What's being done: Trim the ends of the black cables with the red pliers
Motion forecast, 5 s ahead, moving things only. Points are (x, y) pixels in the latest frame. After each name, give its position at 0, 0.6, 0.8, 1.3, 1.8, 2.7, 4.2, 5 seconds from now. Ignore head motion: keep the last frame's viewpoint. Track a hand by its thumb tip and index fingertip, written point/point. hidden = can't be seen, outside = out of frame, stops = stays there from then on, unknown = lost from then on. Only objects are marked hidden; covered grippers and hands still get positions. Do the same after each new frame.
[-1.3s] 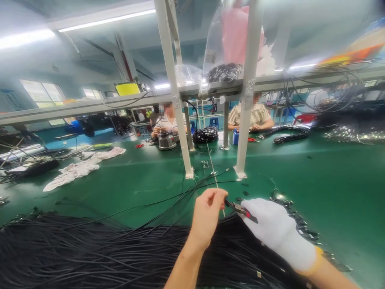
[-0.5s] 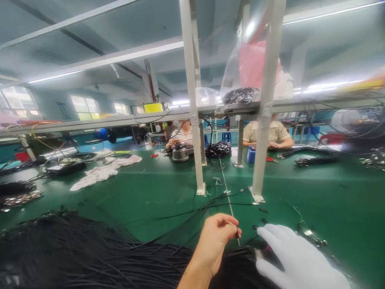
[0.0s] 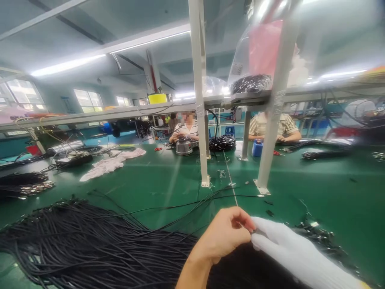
black cable with connector: (248, 229) (244, 213) (246, 215) (244, 216) (244, 213) (247, 218) (254, 217) (257, 217)
left hand: (250, 241)/(254, 231) (254, 212)/(246, 221) (253, 217)/(246, 221) (250, 220)/(245, 223) (250, 219)/(248, 222) (247, 223)/(247, 223) (236, 212)/(238, 216) (262, 216)/(260, 225)
right hand: (255, 231)/(247, 233) (258, 221)/(256, 226) (264, 221)/(260, 230) (264, 224)/(255, 225) (264, 224)/(258, 230) (261, 227)/(262, 237) (263, 221)/(265, 238) (260, 220)/(260, 240)

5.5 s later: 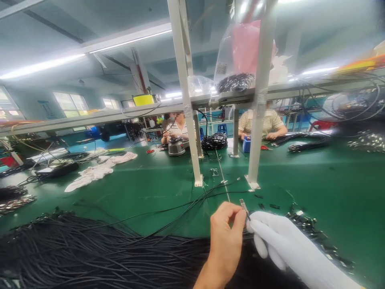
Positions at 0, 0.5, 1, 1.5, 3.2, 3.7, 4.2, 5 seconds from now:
red-handled pliers: hidden hidden hidden hidden (260, 246) (272, 229) (290, 203) (331, 202)
left hand: (243, 211)/(249, 222) (240, 215)/(245, 224) (236, 217)/(241, 226) (219, 201)/(223, 213) (213, 192)/(208, 187) (213, 189)/(216, 192) (282, 210)/(288, 211) (206, 233)/(209, 238)
right hand: (245, 220)/(262, 251) (246, 219)/(262, 256) (248, 217)/(260, 256) (255, 213)/(250, 230) unknown

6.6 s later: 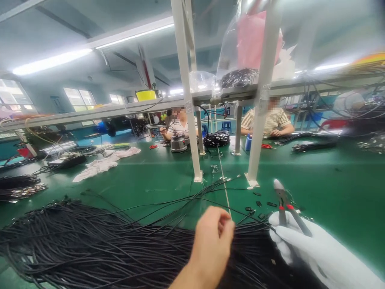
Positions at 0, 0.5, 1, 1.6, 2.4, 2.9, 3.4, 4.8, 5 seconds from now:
red-handled pliers: (286, 210) (278, 214) (263, 220) (261, 221) (263, 222) stops
black cable with connector: (199, 197) (212, 188) (185, 174) (183, 177) (181, 178) (185, 177) (184, 177) (178, 184) (178, 184)
left hand: (228, 219)/(231, 219) (247, 207)/(243, 210) (234, 201)/(231, 204) (236, 202)/(233, 204) (238, 203)/(235, 205) (242, 207)/(239, 207) (242, 207)/(240, 207) stops
right hand: (271, 225)/(270, 227) (276, 220)/(271, 213) (270, 224)/(269, 207) (267, 224)/(267, 203) (270, 225)/(271, 210) (268, 226)/(272, 216) (270, 224)/(270, 207) (269, 228)/(270, 218) (267, 227)/(269, 215)

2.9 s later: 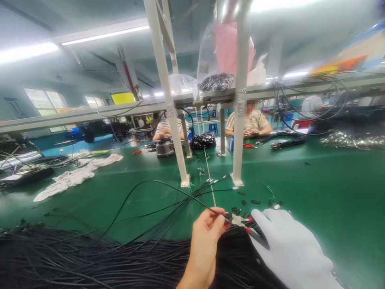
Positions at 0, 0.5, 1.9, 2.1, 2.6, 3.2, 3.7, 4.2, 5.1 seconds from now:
red-handled pliers: (247, 226) (247, 224) (248, 228) (248, 225) (248, 226) (246, 228) (245, 233) (242, 233) (235, 229)
black cable with connector: (167, 185) (166, 187) (160, 194) (161, 195) (161, 197) (156, 203) (178, 252) (170, 242) (164, 255)
left hand: (226, 212)/(224, 211) (226, 212)/(225, 212) (225, 214)/(225, 214) (226, 214)/(226, 214) (225, 214)/(225, 214) (223, 213)/(222, 213) (219, 218)/(222, 214) (214, 213)/(219, 213) (206, 212)/(213, 210)
right hand: (253, 227)/(255, 216) (253, 225)/(253, 207) (253, 229)/(254, 219) (251, 228)/(253, 216) (253, 228)/(254, 219) (251, 229)/(255, 227) (249, 238)/(254, 243) (246, 236)/(249, 242) (237, 233)/(242, 236)

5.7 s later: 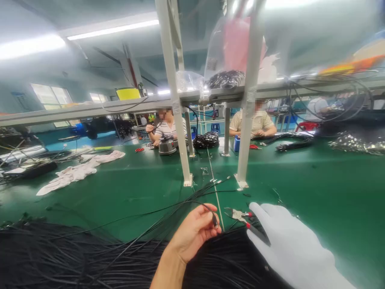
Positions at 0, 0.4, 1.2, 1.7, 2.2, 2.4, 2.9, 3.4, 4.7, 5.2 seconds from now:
red-handled pliers: (248, 220) (243, 230) (245, 232) (243, 234) (244, 224) stops
black cable with connector: (168, 211) (171, 209) (179, 216) (175, 223) (166, 228) (167, 231) (166, 235) (173, 219) (179, 212) (178, 214)
left hand: (217, 212)/(215, 210) (222, 217)/(223, 215) (227, 222)/(225, 223) (225, 220)/(222, 220) (219, 209)/(217, 211) (221, 210)/(219, 213) (220, 211)/(221, 213) (218, 206)/(218, 207) (222, 207)/(219, 208) (225, 207)/(221, 208)
right hand: (253, 225)/(252, 207) (249, 230)/(244, 209) (254, 236)/(255, 230) (253, 235)/(259, 236) (250, 228)/(249, 213) (251, 230)/(249, 212) (249, 231)/(249, 213) (245, 228)/(251, 228) (247, 227)/(252, 226) (248, 227)/(253, 225)

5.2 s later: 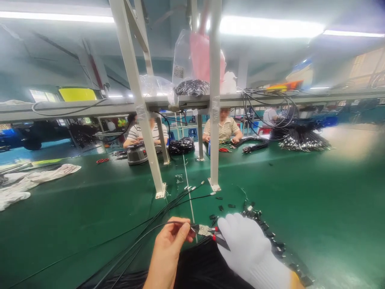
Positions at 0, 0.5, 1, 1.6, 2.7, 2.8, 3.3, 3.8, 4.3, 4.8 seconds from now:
red-handled pliers: (214, 234) (219, 235) (213, 237) (213, 240) (220, 231) (218, 235) (215, 245) (218, 241) (221, 244) (214, 251)
black cable with connector: (138, 242) (131, 264) (165, 285) (171, 284) (130, 252) (129, 253) (135, 245) (132, 245) (137, 212) (155, 215)
left hand: (193, 221)/(191, 223) (197, 229)/(195, 225) (186, 233)/(196, 228) (187, 236)/(194, 226) (179, 220)/(184, 229) (179, 220)/(184, 231) (192, 223)/(191, 239) (193, 222)/(195, 238) (200, 244)/(194, 257) (196, 233)/(189, 247)
right hand: (220, 236)/(223, 233) (224, 235)/(225, 234) (220, 242)/(217, 229) (223, 243)/(223, 243) (223, 232)/(218, 218) (222, 236)/(215, 220) (221, 243)/(212, 224) (221, 241)/(216, 225) (225, 251)/(231, 259) (216, 253)/(207, 281)

